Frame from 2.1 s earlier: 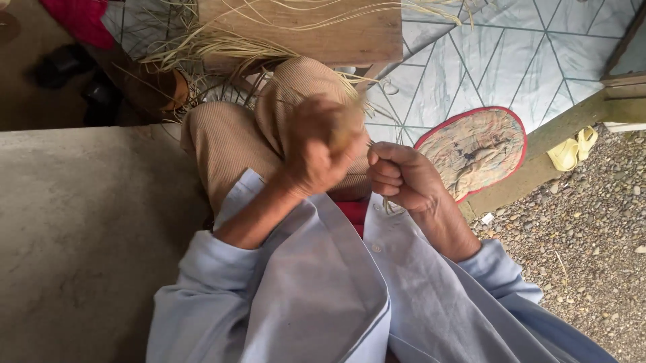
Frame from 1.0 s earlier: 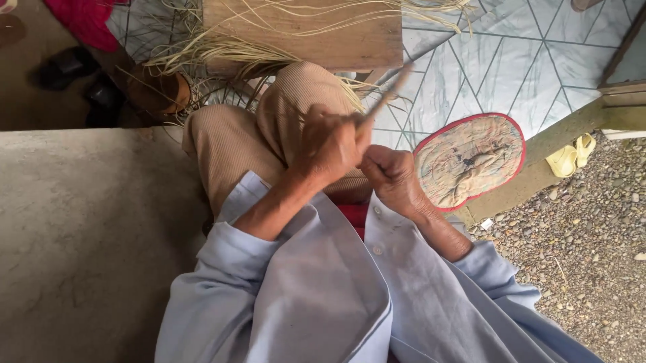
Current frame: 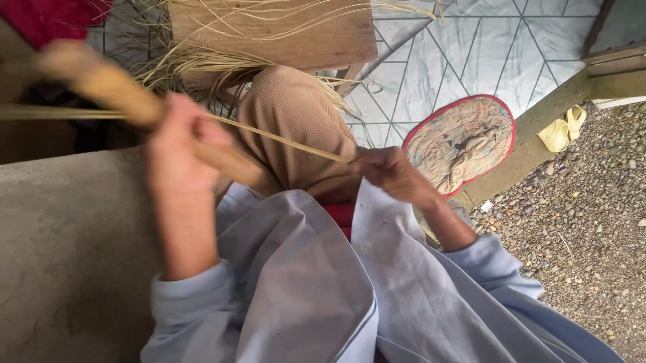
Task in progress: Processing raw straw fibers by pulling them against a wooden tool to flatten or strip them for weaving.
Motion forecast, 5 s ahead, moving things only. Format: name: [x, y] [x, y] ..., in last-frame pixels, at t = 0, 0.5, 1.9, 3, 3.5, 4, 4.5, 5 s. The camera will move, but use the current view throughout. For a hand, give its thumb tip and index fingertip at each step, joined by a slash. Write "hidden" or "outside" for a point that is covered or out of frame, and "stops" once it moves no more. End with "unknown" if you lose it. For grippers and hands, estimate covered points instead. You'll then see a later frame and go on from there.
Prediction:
flat bamboo scraping stick: [156, 116] [275, 150] [130, 113] [337, 165] [279, 95] [172, 54] [353, 139] [244, 49]
small bunch of straw strands: [217, 119] [307, 145] [215, 122] [278, 132] [267, 105] [263, 111] [284, 123] [285, 108]
left hand: [185, 101]/[189, 117] [298, 137]/[295, 133] [172, 98]/[191, 114] [366, 163]/[356, 144] [298, 84]/[290, 96] [182, 37]/[192, 58] [357, 149]/[369, 137] [253, 46]/[249, 75]
right hand: [356, 166]/[352, 175] [352, 148]/[347, 156] [330, 158]/[328, 166] [354, 145]/[352, 155] [338, 149]/[338, 170] [400, 193]/[406, 208] [357, 175]/[356, 173] [390, 216]/[395, 218]

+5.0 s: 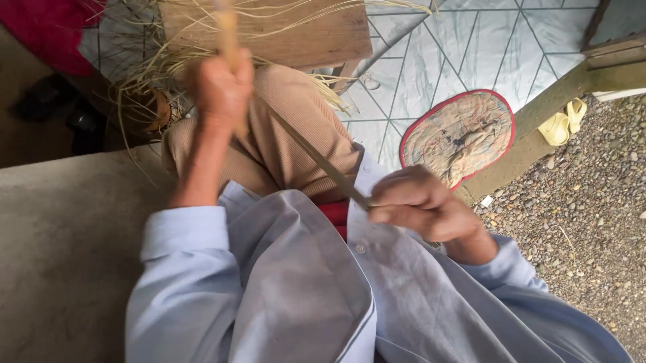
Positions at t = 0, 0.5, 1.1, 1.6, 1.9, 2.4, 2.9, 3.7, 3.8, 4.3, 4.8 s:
flat bamboo scraping stick: [231, 55] [144, 36] [175, 39] [125, 56] [158, 107] [262, 115] [161, 108] [243, 141] [258, 151] [250, 149] [256, 147]
small bunch of straw strands: [273, 113] [244, 65] [248, 67] hidden hidden hidden hidden hidden hidden hidden hidden
small bunch of straw strands: hidden hidden hidden hidden hidden [296, 9] [213, 117] [209, 92] [215, 104] [254, 120] [258, 119]
left hand: [240, 52]/[238, 81] [155, 23]/[152, 47] [181, 35]/[177, 51] [145, 42]/[158, 48] [174, 98]/[181, 101] [286, 119]/[286, 125] [195, 96]/[205, 101] [278, 144]/[276, 153] [297, 155]/[288, 164] [287, 158]/[282, 169] [291, 154]/[283, 162]
right hand: [380, 217]/[385, 219] [355, 97]/[353, 101] [350, 100]/[349, 104] [392, 7]/outside [383, 14]/outside [374, 81]/[362, 76] [324, 160]/[320, 175] [310, 166]/[303, 171] [308, 170]/[301, 170] [317, 194]/[295, 183] [318, 189]/[296, 181]

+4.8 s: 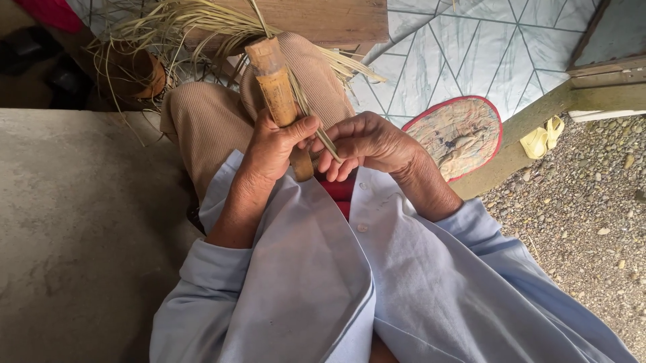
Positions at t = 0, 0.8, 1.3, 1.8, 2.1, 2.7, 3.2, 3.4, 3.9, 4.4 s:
flat bamboo scraping stick: [282, 107] [278, 106] [292, 112] [297, 121] [148, 87] [92, 70] [325, 83] [320, 80] [299, 48] [260, 31]
small bunch of straw strands: [289, 77] [278, 60] [259, 55] [243, 69] [209, 80] [273, 19] [263, 96] [244, 79] [246, 62] [268, 75]
left hand: [317, 119]/[307, 126] [322, 118]/[310, 124] [329, 119]/[319, 127] [329, 119]/[321, 138] [189, 65]/[199, 76] [119, 66]/[128, 73] [341, 92]/[318, 106] [335, 84]/[318, 99] [307, 47]/[304, 73] [272, 30]/[268, 55]
right hand: [340, 157]/[318, 147] [335, 155]/[320, 143] [331, 125]/[330, 133] [335, 139]/[333, 152] [371, 125]/[366, 124] [353, 103]/[351, 120] [315, 119]/[326, 125] [320, 115]/[327, 127] [333, 128]/[330, 138] [366, 156]/[369, 176]

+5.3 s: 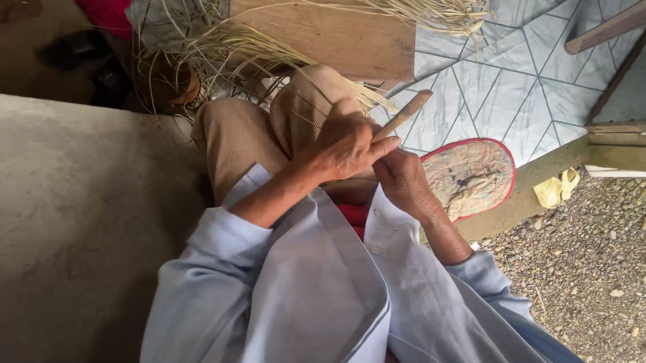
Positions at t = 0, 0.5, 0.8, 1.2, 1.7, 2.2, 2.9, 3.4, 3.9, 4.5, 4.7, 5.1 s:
flat bamboo scraping stick: [386, 131] [362, 102] [312, 73] [204, 36] [382, 164] [354, 88] [254, 34] [250, 63] [409, 134] [389, 95] [353, 64] [283, 35]
small bunch of straw strands: [313, 121] [302, 105] [312, 105] [273, 98] [303, 102] [299, 96] [289, 79] [320, 84] [330, 96] [327, 93] [320, 79] [301, 86]
left hand: [401, 142]/[389, 142] [370, 118]/[354, 121] [314, 77]/[305, 94] [215, 29]/[206, 55] [399, 161]/[413, 148] [372, 88]/[355, 101] [266, 22]/[267, 40] [272, 50]/[283, 68] [420, 145]/[395, 152] [400, 105]/[381, 112] [361, 68]/[352, 87] [288, 40]/[283, 58]
right hand: [372, 160]/[379, 171] [378, 162]/[373, 179] [399, 187]/[398, 200] [437, 203]/[433, 216] [393, 158]/[392, 168] [375, 148]/[376, 164] [409, 189]/[416, 209] [395, 166]/[385, 171] [386, 161]/[388, 172] [388, 154]/[382, 171] [381, 172]/[383, 184] [416, 199]/[415, 214]

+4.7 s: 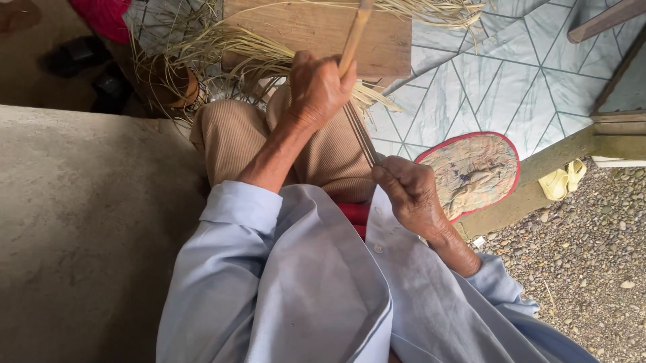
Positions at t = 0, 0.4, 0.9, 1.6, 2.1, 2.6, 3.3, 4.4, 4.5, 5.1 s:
flat bamboo scraping stick: [346, 63] [275, 35] [280, 56] [342, 100] [249, 38] [270, 56] [404, 114] [365, 100] [367, 106] [364, 89]
small bunch of straw strands: [313, 79] [294, 86] [316, 80] [304, 94] [286, 81] [291, 110] [332, 113] [279, 129] [278, 131] [302, 111]
left hand: [354, 66]/[346, 85] [281, 40]/[276, 58] [304, 64]/[297, 61] [367, 93]/[352, 101] [256, 25]/[263, 51] [284, 41]/[275, 71] [408, 125]/[387, 139] [370, 119]/[351, 130] [374, 120]/[353, 133] [366, 106]/[349, 115]
right hand: [376, 170]/[379, 183] [413, 197]/[412, 212] [414, 163]/[409, 173] [374, 144]/[368, 164] [380, 185]/[390, 206] [388, 182]/[387, 195] [403, 183]/[405, 203] [362, 139]/[361, 155] [363, 144]/[361, 158] [372, 153]/[367, 165]

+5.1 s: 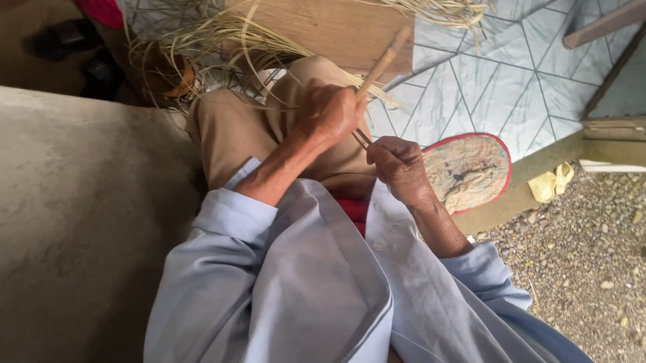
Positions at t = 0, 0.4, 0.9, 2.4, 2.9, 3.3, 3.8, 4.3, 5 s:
flat bamboo scraping stick: [365, 86] [296, 55] [291, 71] [317, 128] [312, 121] [281, 90] [370, 126] [350, 89] [271, 35]
small bunch of straw strands: [303, 106] [303, 97] [306, 109] [302, 99] [296, 95] [302, 100] [296, 118] [295, 105] [289, 87]
left hand: [367, 103]/[350, 112] [296, 61]/[288, 75] [311, 69]/[295, 85] [337, 139]/[332, 144] [344, 134]/[334, 143] [303, 95]/[289, 113] [379, 139]/[356, 146] [355, 102]/[337, 110] [276, 40]/[265, 55]
right hand: [373, 150]/[367, 162] [398, 176]/[398, 190] [368, 160]/[366, 166] [357, 143]/[351, 153] [349, 150]/[346, 163] [356, 149]/[352, 161] [351, 155]/[354, 166] [360, 154]/[355, 165] [394, 180]/[390, 190]

